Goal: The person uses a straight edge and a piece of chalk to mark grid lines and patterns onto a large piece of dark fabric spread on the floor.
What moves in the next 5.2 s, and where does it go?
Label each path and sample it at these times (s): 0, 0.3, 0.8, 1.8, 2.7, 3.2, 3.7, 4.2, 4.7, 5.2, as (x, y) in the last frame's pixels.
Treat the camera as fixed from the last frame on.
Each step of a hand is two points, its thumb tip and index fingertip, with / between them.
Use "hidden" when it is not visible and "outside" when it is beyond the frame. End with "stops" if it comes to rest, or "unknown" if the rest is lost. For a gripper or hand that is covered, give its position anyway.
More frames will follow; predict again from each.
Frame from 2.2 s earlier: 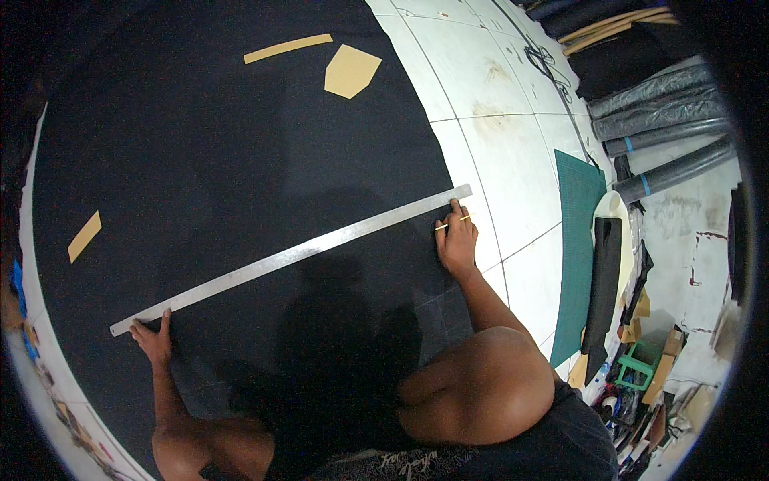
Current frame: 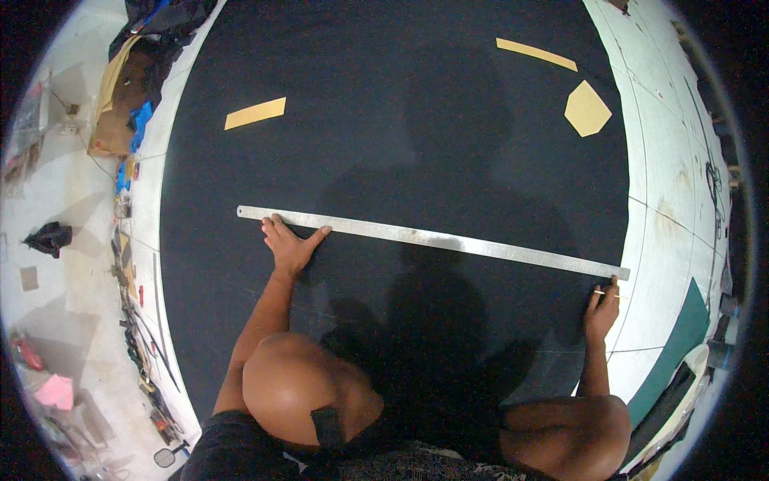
long steel ruler: (440, 240) (456, 240) (481, 246) (474, 245) (467, 234) (403, 227) (337, 223) (360, 227) (429, 247) (450, 245)
thin yellow marking pencil: (606, 293) (615, 298) (633, 279) (622, 269) (546, 254) (541, 252) (539, 288) (526, 371) outside outside
left hand: (327, 230)/(272, 215) (328, 231)/(281, 218) (315, 232)/(269, 215) (315, 233)/(265, 216) (322, 233)/(272, 218) (328, 235)/(274, 218) (340, 233)/(281, 215) (343, 229)/(283, 212) (333, 227)/(280, 215) (320, 220)/(271, 207)
right hand: (601, 287)/(615, 274) (603, 293)/(616, 280) (636, 269)/(626, 268) (624, 265)/(620, 267) (544, 255)/(541, 252) (536, 259)/(535, 253) (365, 230)/(362, 224) (422, 236)/(422, 231) outside outside

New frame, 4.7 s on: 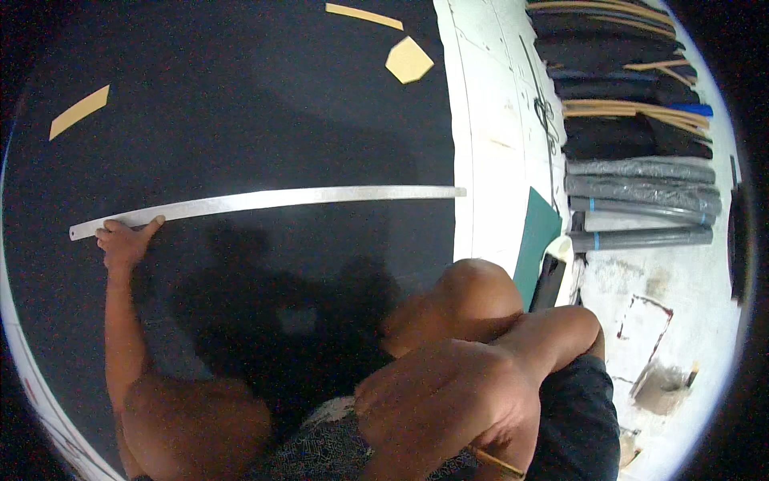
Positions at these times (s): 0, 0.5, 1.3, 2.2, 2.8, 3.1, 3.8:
long steel ruler: (267, 198) (285, 197) (245, 220) (116, 239) (48, 257) (57, 236) (133, 214)
thin yellow marking pencil: (497, 462) (557, 449) (388, 205) (336, 231) hidden hidden hidden
left hand: (159, 221)/(106, 225) (145, 219)/(95, 221) (130, 256)/(84, 260) (94, 242)/(60, 249) (80, 249)/(51, 253) (84, 243)/(56, 246) (94, 296)/(74, 277)
right hand: outside outside (393, 209)/(390, 189) (335, 235)/(324, 219) (497, 217)/(502, 211) (584, 236)/(586, 229) (300, 255)/(302, 239)

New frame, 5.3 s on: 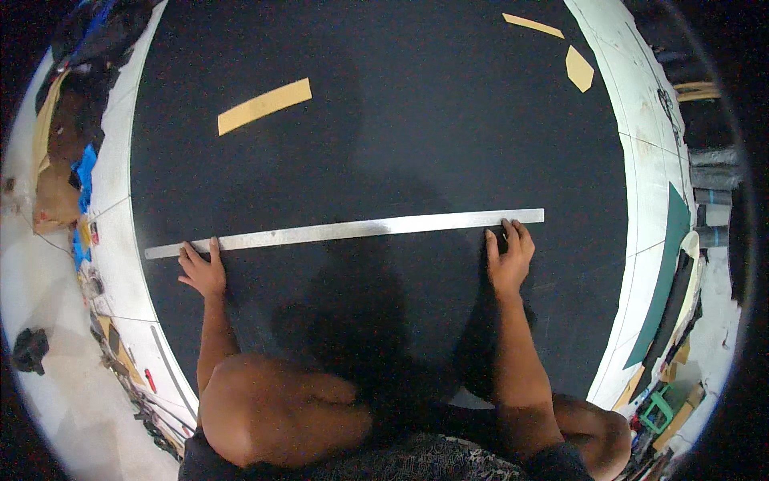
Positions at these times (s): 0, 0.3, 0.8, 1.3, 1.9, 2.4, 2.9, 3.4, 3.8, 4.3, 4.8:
long steel ruler: (342, 230) (320, 221) (303, 223) (282, 226) (279, 226) (296, 219) (322, 219) (319, 219) (316, 219) (311, 222) (288, 225)
left hand: (216, 240)/(184, 242) (199, 243)/(173, 242) (182, 254)/(169, 253) (180, 250)/(166, 250) (179, 251)/(165, 250) (174, 252)/(161, 250) (188, 253)/(161, 252) (193, 254)/(157, 252) (193, 254)/(158, 252) (196, 255)/(167, 253) (201, 252)/(162, 250)
right hand: (495, 231)/(509, 220) (476, 222)/(491, 204) (478, 221)/(491, 202) (492, 220)/(504, 203) (494, 220)/(503, 202) (488, 222)/(499, 203) (483, 225)/(493, 206) (480, 223)/(490, 204) (479, 224)/(489, 205) (479, 223)/(490, 204) (487, 219)/(497, 201)

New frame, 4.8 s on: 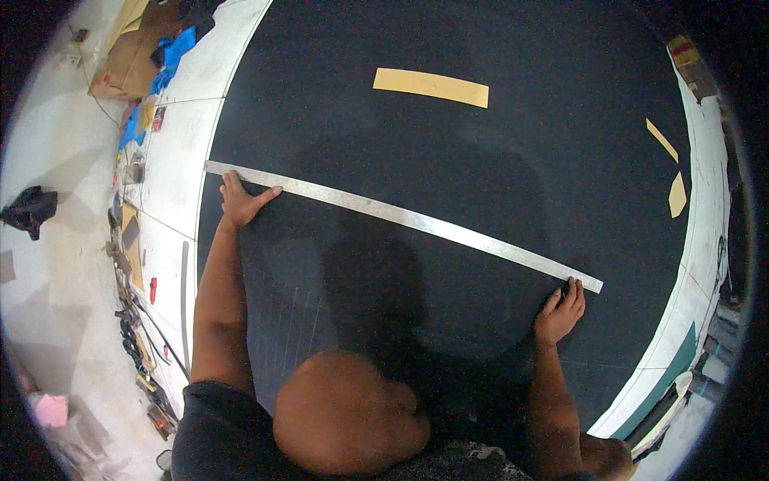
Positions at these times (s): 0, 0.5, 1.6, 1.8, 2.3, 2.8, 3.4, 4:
long steel ruler: (406, 218) (404, 216) (410, 222) (423, 224) (421, 224) (421, 223) (415, 221) (411, 220)
right hand: (560, 290)/(574, 279) (561, 291)/(575, 279) (540, 264)/(542, 255) (530, 276)/(534, 267) (525, 276)/(530, 268) (526, 276)/(530, 268) (530, 256)/(528, 247) (523, 254)/(524, 249)

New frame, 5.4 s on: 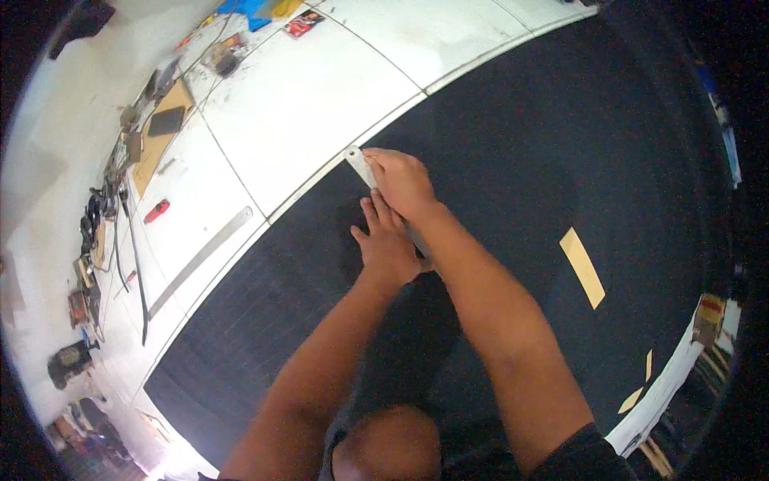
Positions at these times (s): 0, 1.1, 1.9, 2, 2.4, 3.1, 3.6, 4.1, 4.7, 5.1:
long steel ruler: (421, 244) (455, 315) (488, 344) (497, 344) (533, 336) (587, 318) (584, 361) stops
shorter steel ruler: (197, 259) (197, 259) (197, 259) (197, 259) (197, 259) (225, 198) (224, 202) (394, 208) (609, 440) (555, 442)
thin yellow marking pencil: hidden hidden hidden hidden hidden (610, 369) (594, 429) (573, 477) (567, 458) hidden
left hand: (432, 262)/(393, 198) (400, 244)/(371, 174) (425, 343)/(412, 313) (415, 331)/(404, 309) (264, 241)/(240, 223) (225, 204)/(218, 192) (219, 207)/(219, 200) (381, 142)/(372, 93) (508, 480)/outside (574, 404)/(581, 397)
right hand: (371, 160)/(368, 154) (560, 423)/(560, 413) (501, 393)/(515, 376) (501, 392)/(514, 379) (546, 382)/(557, 367) (606, 377)/(610, 364) (607, 452)/(611, 445) (572, 474)/(572, 468) (570, 460)/(564, 440) (515, 466)/(515, 469)

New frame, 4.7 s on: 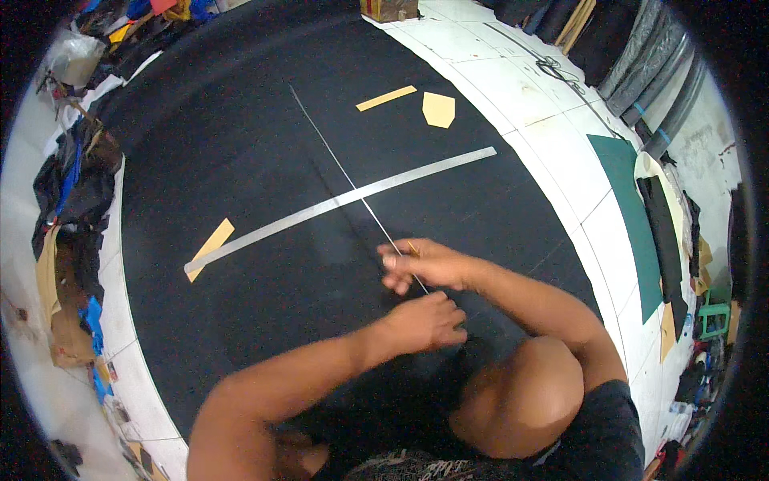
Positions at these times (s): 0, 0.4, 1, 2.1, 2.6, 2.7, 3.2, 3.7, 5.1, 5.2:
shorter steel ruler: (357, 192) (471, 227) (539, 270) (537, 218) (548, 162) (548, 162) (548, 162) (548, 162) (521, 230) (524, 228)
thin yellow marking pencil: (412, 249) hidden hidden hidden (511, 177) hidden hidden hidden (567, 281) hidden
wide rectangular tan cardboard template: (211, 247) (211, 247) (230, 239) (374, 185) (494, 172) (502, 169) (615, 217) (614, 276) (574, 225) (574, 225)
left hand: (443, 337)/(461, 335) (345, 245)/(348, 229) (237, 244)/(223, 232) (355, 179)/(348, 173) (465, 160)/(459, 164) (480, 150)/(465, 148) (626, 38)/(683, 153) (684, 127)/(675, 202) (532, 237)/(510, 196) (535, 233)/(515, 191)
right hand: (385, 259)/(381, 259) (493, 288)/(508, 280) (560, 319)/(571, 311) (562, 268)/(572, 264) (501, 188)/(493, 175) (496, 194)/(490, 186) (623, 229)/(624, 226) (618, 279)/(620, 270) (564, 286)/(565, 278) (564, 290)/(566, 283)

